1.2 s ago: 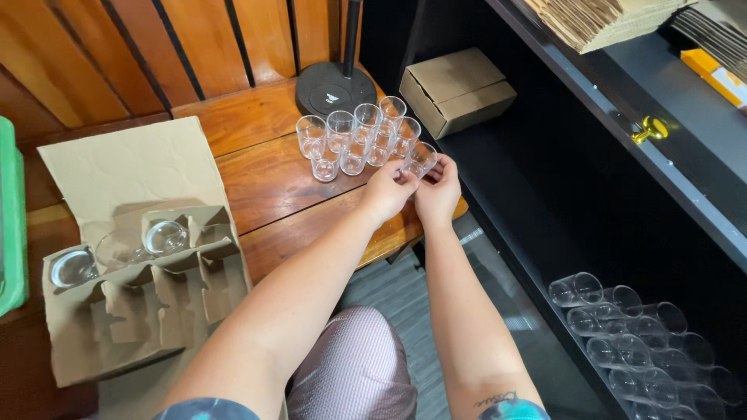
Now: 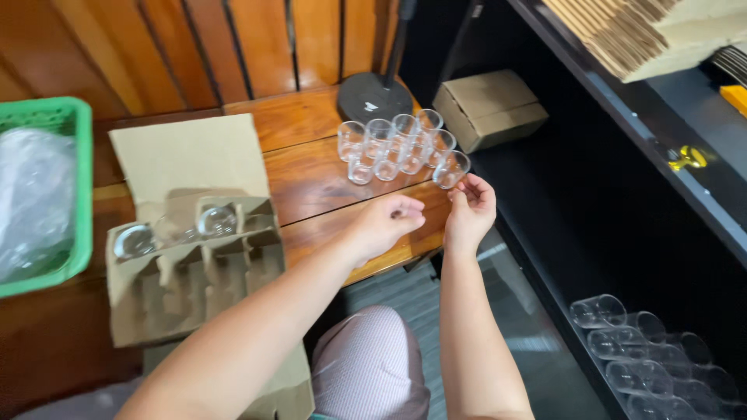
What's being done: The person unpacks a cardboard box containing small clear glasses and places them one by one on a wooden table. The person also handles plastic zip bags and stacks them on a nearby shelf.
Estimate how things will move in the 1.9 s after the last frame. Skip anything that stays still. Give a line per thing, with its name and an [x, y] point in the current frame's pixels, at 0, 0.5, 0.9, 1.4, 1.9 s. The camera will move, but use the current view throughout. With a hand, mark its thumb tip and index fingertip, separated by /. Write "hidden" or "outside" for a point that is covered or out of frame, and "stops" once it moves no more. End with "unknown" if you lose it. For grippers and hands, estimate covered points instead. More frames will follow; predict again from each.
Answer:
small clear glass: [216, 222] [216, 222] [205, 225] stops
left hand: [422, 221]/[423, 207] [194, 200]/[197, 183] [182, 222]/[196, 202] [186, 236]/[193, 216] [194, 242]/[195, 212]
right hand: [454, 191]/[468, 175] [310, 198]/[313, 180] [227, 230]/[208, 212] [213, 237]/[201, 213] [198, 245]/[192, 212]

